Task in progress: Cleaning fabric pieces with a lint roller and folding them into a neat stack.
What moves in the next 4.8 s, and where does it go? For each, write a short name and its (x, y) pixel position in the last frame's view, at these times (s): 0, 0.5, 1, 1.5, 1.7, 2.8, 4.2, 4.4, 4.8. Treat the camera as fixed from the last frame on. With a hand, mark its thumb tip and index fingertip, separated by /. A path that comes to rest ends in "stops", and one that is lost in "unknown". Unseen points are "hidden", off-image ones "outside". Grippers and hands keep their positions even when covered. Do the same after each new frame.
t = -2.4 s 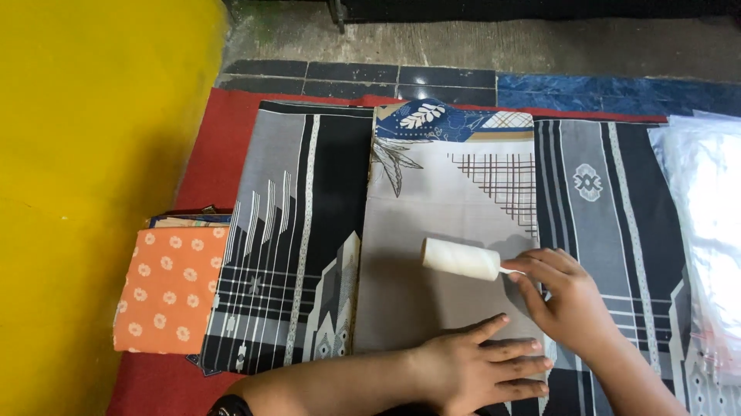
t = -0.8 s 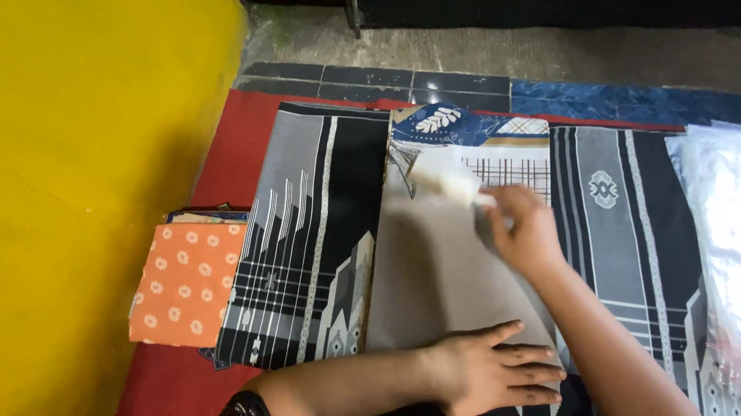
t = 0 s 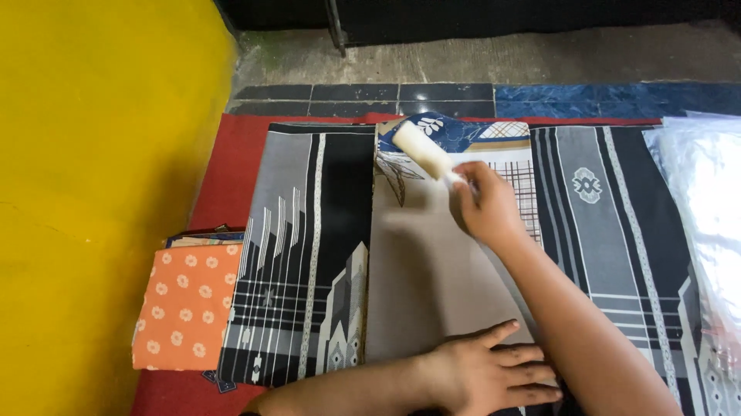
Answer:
white lint roller: (432, 159) (600, 240) stops
blue, white and beige leaf-patterned fabric: (452, 248) (452, 248) (452, 248) (453, 245) (454, 242) (456, 260) stops
left hand: (512, 409)/(555, 392) outside/(555, 401) (471, 384)/(473, 366) (475, 396)/(471, 348) (408, 358)/(427, 334) (359, 395)/(379, 373) (378, 303)/(373, 285) (378, 302)/(374, 280) (377, 301)/(372, 302)
right hand: (460, 186)/(460, 172) (595, 293)/(601, 265) (566, 371)/(527, 356) (544, 363)/(535, 350) (544, 351)/(541, 343) (589, 396)/(577, 393) (539, 320)/(550, 321) stops

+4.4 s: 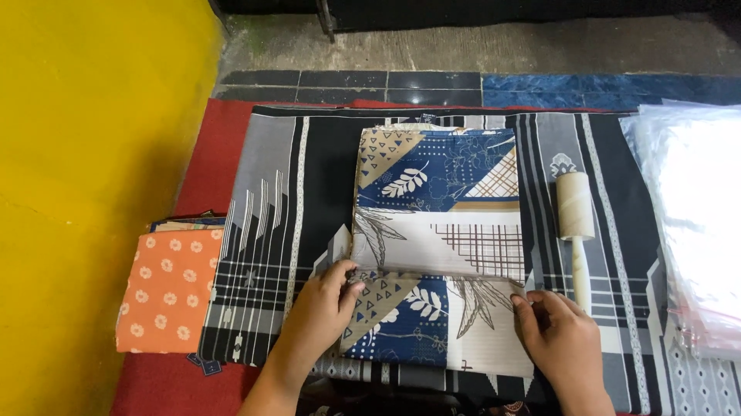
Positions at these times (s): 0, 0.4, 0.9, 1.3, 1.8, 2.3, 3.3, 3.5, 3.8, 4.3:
left hand: (360, 286)/(356, 265) (359, 284)/(354, 286) (375, 288)/(372, 270) (372, 291)/(364, 286) (366, 279)/(370, 269) (370, 276)/(365, 275) (370, 275)/(366, 264) (374, 287)/(369, 267) (371, 292)/(362, 278) (363, 277)/(364, 243)
right hand: (520, 303)/(532, 302) (522, 301)/(533, 304) (515, 293)/(530, 283) (498, 296)/(502, 290) (502, 290)/(506, 286) (466, 306)/(471, 301) (369, 385)/(358, 329) (461, 304)/(455, 275) (504, 307)/(507, 284) (515, 289)/(515, 256)

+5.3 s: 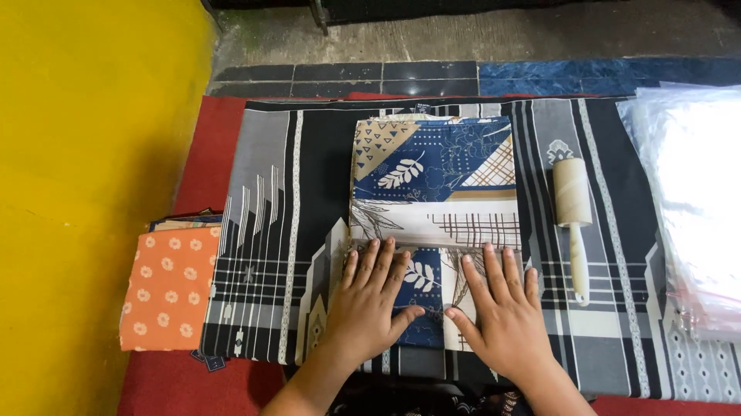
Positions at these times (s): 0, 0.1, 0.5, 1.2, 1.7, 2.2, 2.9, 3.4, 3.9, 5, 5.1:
white lint roller: (573, 209) (573, 209) (573, 209) (469, 285) (489, 150) (446, 243) (438, 128) (393, 254) (397, 125) (494, 159) (504, 216)
left hand: (422, 306)/(404, 251) (424, 309)/(404, 251) (427, 313)/(405, 253) (484, 378)/(507, 340) (477, 395)/(510, 343) (477, 387)/(509, 340) (474, 389)/(509, 346) (473, 383)/(505, 341) stops
right hand: (448, 311)/(470, 259) (448, 311)/(471, 259) (558, 261)/(583, 250) (508, 299)/(497, 285) (522, 166)/(516, 158) (477, 252)/(474, 244) (468, 142)/(462, 132) (429, 258)/(422, 248) (427, 138)/(421, 127) (526, 181)/(522, 164) (536, 235)/(530, 222)

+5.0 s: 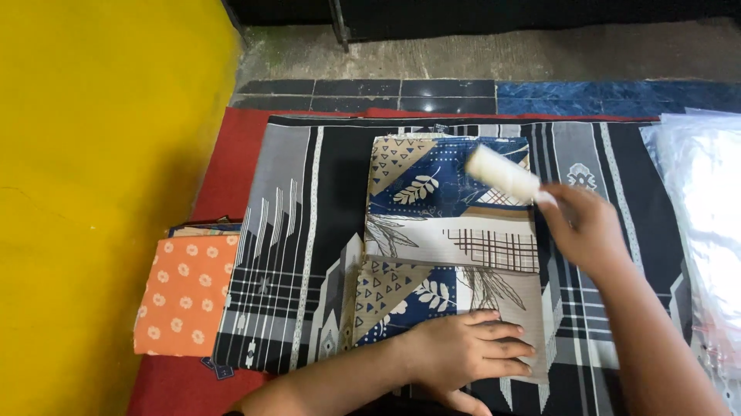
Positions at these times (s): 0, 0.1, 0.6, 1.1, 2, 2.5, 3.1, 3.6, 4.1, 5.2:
white lint roller: (516, 183) (525, 241) (537, 167) (546, 216) (498, 325) (440, 350) (443, 368) (473, 358) (514, 356) (408, 325)
left hand: (491, 413)/(526, 368) (491, 415)/(526, 369) outside/(529, 371) outside/(538, 373) (423, 319)/(418, 274) (419, 319)/(418, 275) (420, 309)/(423, 268) (422, 306)/(420, 265) (407, 275)/(405, 246) (381, 244)/(391, 229)
right hand: (548, 206)/(545, 189) (559, 262)/(553, 248) (569, 184)/(564, 173) (563, 270)/(559, 248) (496, 381)/(492, 353) (448, 413)/(436, 383) outside/(445, 408) outside/(467, 397) (508, 415)/(503, 389) (402, 379)/(398, 352)

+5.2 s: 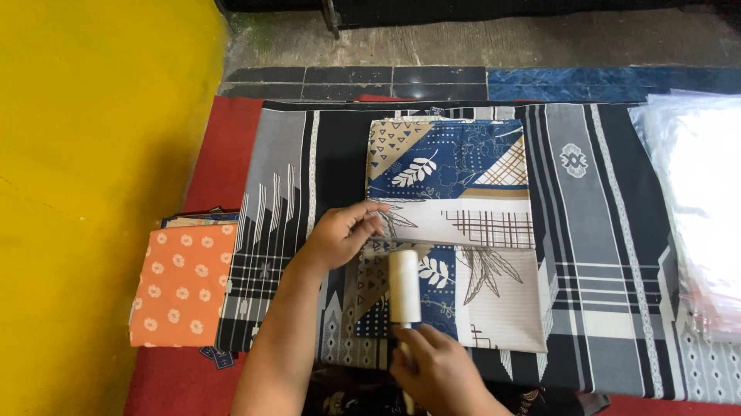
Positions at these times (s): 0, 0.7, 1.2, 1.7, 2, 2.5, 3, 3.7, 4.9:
white lint roller: (405, 303) (391, 330) (411, 277) (410, 279) (432, 303) (443, 246) (458, 293) (483, 295) (491, 348)
left hand: (377, 223)/(387, 209) (357, 206)/(380, 198) (354, 207)/(378, 197) (363, 211)/(381, 206) (382, 241)/(389, 216) (379, 244)/(381, 239) (385, 248)/(386, 236) (384, 244)/(385, 239) (388, 345)/(388, 331)
right hand: (401, 355)/(396, 330) (440, 352)/(423, 337) (457, 291)/(442, 282) (450, 287)/(438, 280) (475, 312)/(457, 298) (475, 262)/(472, 256) (498, 305)/(489, 295) (519, 314)/(514, 303) (524, 367)/(518, 343)

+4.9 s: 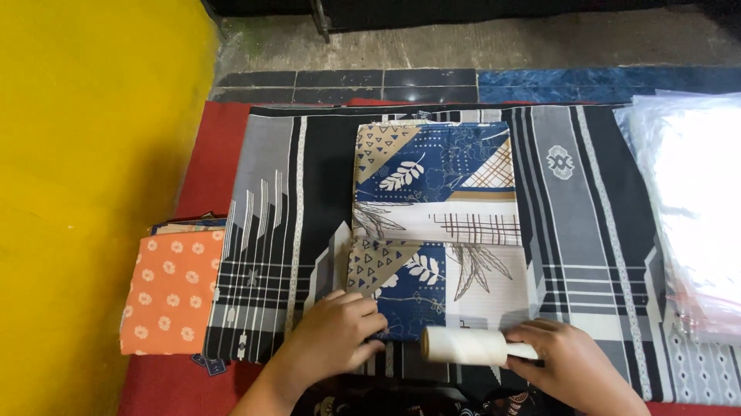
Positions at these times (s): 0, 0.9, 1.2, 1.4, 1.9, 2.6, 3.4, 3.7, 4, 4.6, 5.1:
white lint roller: (482, 348) (487, 285) (447, 272) (444, 228) (434, 201) (405, 160) (391, 147) (446, 251) (463, 226) (502, 217) (503, 186)
left hand: (378, 347)/(378, 333) (478, 394)/(474, 377) (490, 388)/(521, 351) (490, 389)/(525, 357) (487, 390)/(522, 361) (487, 385)/(522, 354) (484, 386)/(518, 358) (490, 385)/(520, 354) (488, 392)/(528, 356) (501, 388)/(534, 354) (499, 388)/(538, 357)
right hand: (514, 366)/(508, 343) (528, 299)/(518, 288) (489, 277)/(477, 269) (480, 234)/(471, 226) (472, 222)/(463, 207) (436, 174)/(431, 166) (423, 162)/(417, 152) (483, 261)/(472, 248) (495, 236)/(491, 229) (538, 241)/(532, 226) (536, 199)/(530, 187)

